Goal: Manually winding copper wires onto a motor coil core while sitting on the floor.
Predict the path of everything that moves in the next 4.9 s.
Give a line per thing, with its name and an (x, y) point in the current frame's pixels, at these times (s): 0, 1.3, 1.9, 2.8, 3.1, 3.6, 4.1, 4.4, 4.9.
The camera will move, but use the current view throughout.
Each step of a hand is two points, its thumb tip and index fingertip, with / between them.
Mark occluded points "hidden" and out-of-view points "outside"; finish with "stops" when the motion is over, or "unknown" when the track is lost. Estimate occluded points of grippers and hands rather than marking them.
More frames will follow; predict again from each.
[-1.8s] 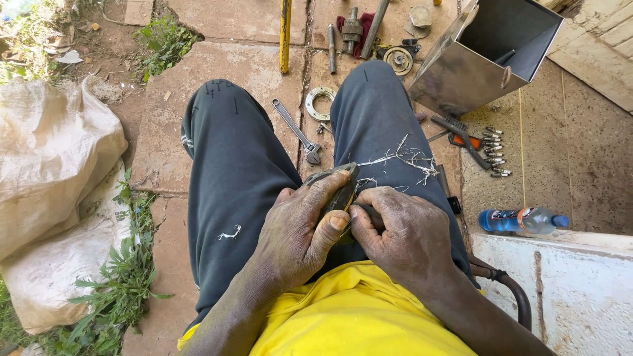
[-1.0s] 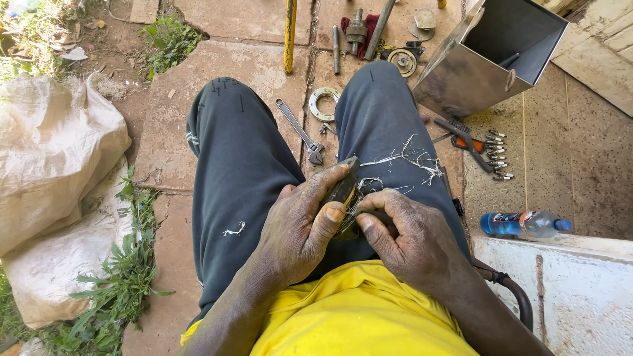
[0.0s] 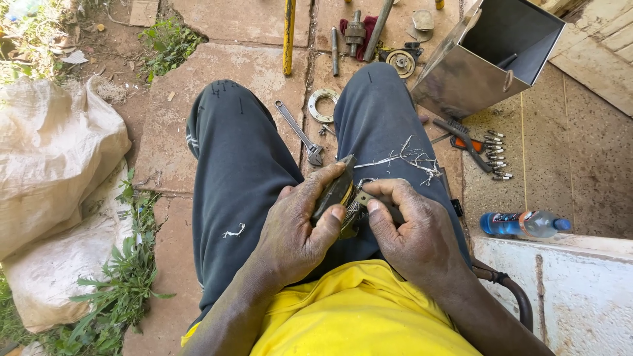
motor coil core with wire windings: (339, 203) (342, 223) (343, 226) (350, 230) (349, 227) (347, 224) (349, 220) (349, 223) (349, 229)
flat metal blade with a hole: (378, 206) (389, 222) (392, 225) (396, 230) (391, 228) (386, 235) (378, 220) (383, 227) (377, 236)
left hand: (338, 213)/(342, 168) (327, 240)/(355, 196) (325, 245)/(355, 198) (334, 245)/(364, 201) (335, 242)/(364, 198) (333, 239)/(360, 192) (331, 236)/(360, 191) (331, 238)/(362, 193) (336, 238)/(370, 193)
right hand: (375, 210)/(372, 187) (373, 228)/(363, 214) (372, 229)/(363, 215) (370, 226)/(365, 223) (375, 222)/(370, 219) (366, 225)/(355, 224) (378, 219)/(371, 217) (378, 221)/(370, 222) (379, 233)/(370, 237)

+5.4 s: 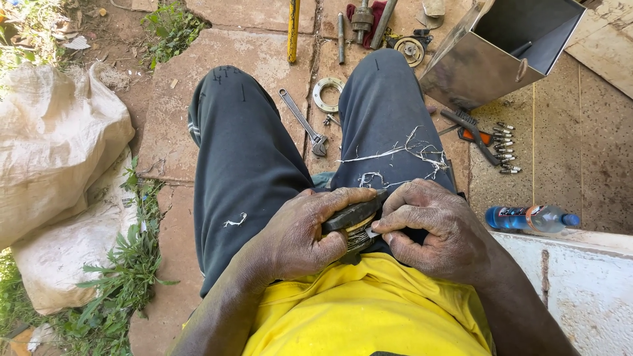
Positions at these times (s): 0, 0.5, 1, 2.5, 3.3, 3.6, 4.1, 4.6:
left hand: (344, 244)/(381, 191) (341, 242)/(379, 190) (340, 237)/(375, 188) (341, 240)/(375, 188) (345, 245)/(381, 193) (340, 246)/(378, 192) (345, 213)/(373, 187) (347, 198)/(365, 195)
right hand: (389, 232)/(380, 235) (389, 233)/(380, 230) (383, 231)/(372, 227) (389, 229)/(377, 228) (380, 235)/(372, 237) (382, 236)/(374, 236) (373, 232)/(370, 232) (371, 235)/(364, 224)

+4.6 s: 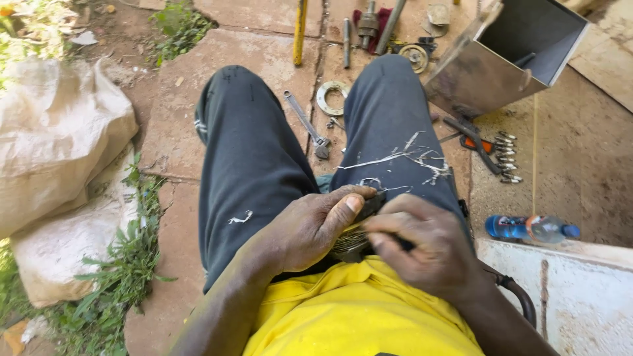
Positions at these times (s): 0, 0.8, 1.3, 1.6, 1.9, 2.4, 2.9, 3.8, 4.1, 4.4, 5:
motor coil core with wire windings: (354, 227) (351, 229) (353, 228) (352, 233) (353, 231) (354, 232) (351, 233) (349, 232) (344, 210) (337, 196) (331, 184)
flat metal blade with a hole: (394, 238) (395, 233) (396, 230) (394, 229) (397, 228) (397, 226) (395, 232) (379, 236) (378, 232) (386, 199) (365, 205)
left hand: (352, 200)/(368, 197) (353, 199)/(367, 197) (349, 195)/(369, 198) (352, 199)/(369, 204) (351, 197)/(371, 204) (350, 197)/(371, 203) (349, 194)/(371, 205) (350, 192)/(367, 200) (330, 176)/(360, 178) (318, 177)/(333, 146) (336, 188)/(344, 154)
right hand: (375, 238)/(367, 226) (362, 245)/(353, 235) (384, 230)/(377, 221) (378, 233)/(370, 224) (384, 231)/(376, 222) (383, 231)/(376, 221) (391, 239)/(391, 229) (370, 243)/(370, 234) (372, 238)/(364, 220) (390, 213)/(389, 200) (353, 210)/(349, 190)

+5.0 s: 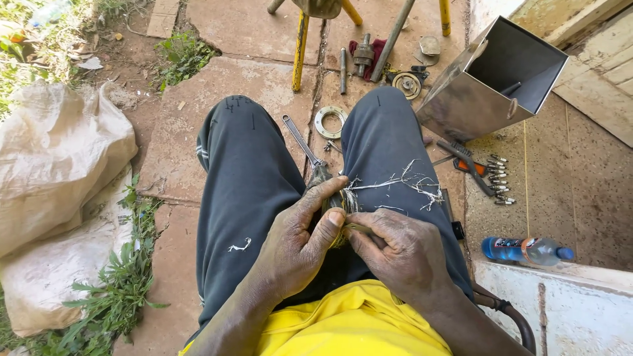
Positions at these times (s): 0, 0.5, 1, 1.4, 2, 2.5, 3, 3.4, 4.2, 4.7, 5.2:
motor coil core with wire windings: (331, 211) (334, 213) (330, 211) (328, 200) (327, 203) (329, 205) (323, 200) (306, 194) (314, 192) (307, 192) (315, 196)
flat metal blade with a hole: (364, 230) (361, 235) (368, 230) (365, 223) (369, 227) (361, 232) (361, 251) (428, 207) (363, 211) (369, 225) (362, 213)
left hand: (337, 214)/(344, 181) (333, 208)/(342, 180) (323, 202)/(333, 173) (337, 213)/(343, 179) (306, 192)/(314, 162) (309, 189)/(320, 164) (290, 178)/(306, 156) (255, 168)/(288, 150) (278, 173)/(288, 149) (267, 165)/(283, 151) (277, 171)/(298, 151)
right hand: (353, 235)/(348, 216) (353, 244)/(352, 228) (356, 242)/(355, 207) (359, 226)/(360, 213) (350, 246)/(358, 215) (345, 222)/(341, 217) (355, 261)/(356, 257) (418, 216)/(420, 209) (353, 213)/(352, 200) (359, 238)/(363, 235) (341, 232)/(347, 221)

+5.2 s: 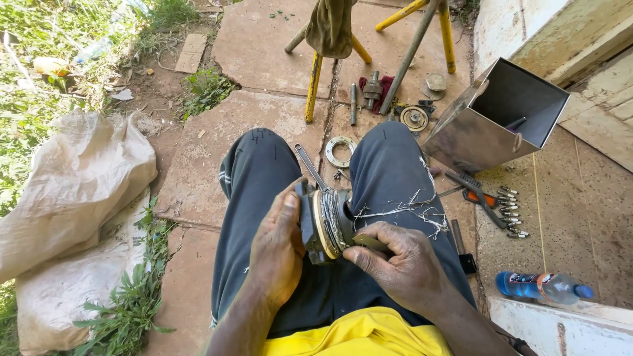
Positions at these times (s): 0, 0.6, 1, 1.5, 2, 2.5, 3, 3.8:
motor coil core with wire windings: (325, 224) (342, 231) (341, 233) (333, 233) (332, 232) (330, 231) (330, 232) (333, 225)
flat metal blade with a hole: (370, 242) (386, 241) (420, 238) (401, 229) (371, 237) (357, 252) (355, 258) (357, 251)
left hand: (291, 200)/(310, 181) (341, 238)/(329, 190) (333, 232)/(326, 189) (318, 221)/(318, 187) (313, 217)/(317, 186) (317, 223)/(304, 196) (318, 227)/(306, 197) (331, 233)/(312, 199)
right hand: (349, 260)/(356, 249) (365, 248)/(378, 251) (399, 249)/(396, 249) (377, 240)/(391, 222) (377, 247)/(372, 241) (353, 265)/(360, 267) (351, 271)/(361, 278) (354, 262)/(359, 259)

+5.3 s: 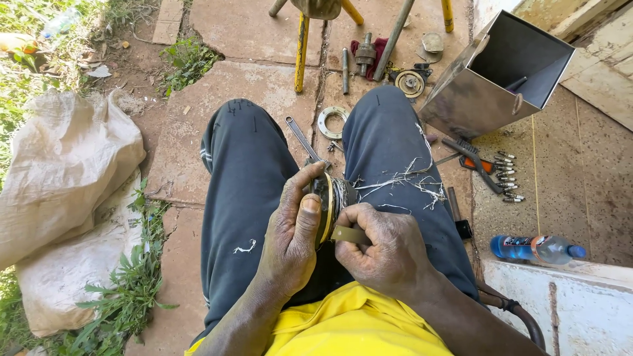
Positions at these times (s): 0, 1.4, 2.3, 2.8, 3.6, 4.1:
motor coil core with wire windings: (330, 206) (317, 201) (321, 203) (318, 198) (305, 192) (308, 201)
flat metal blade with a hole: (350, 234) (359, 236) (353, 227) (362, 230) (551, 167) (366, 220)
left hand: (310, 201)/(322, 168) (290, 188)/(289, 156) (308, 199)/(302, 161) (316, 205)/(292, 155) (268, 190)/(264, 155) (297, 200)/(269, 164)
right hand: (343, 241)/(343, 223) (345, 237)/(345, 229) (347, 234)/(346, 218) (351, 240)/(356, 233) (527, 154)/(535, 152) (340, 225)/(346, 209)

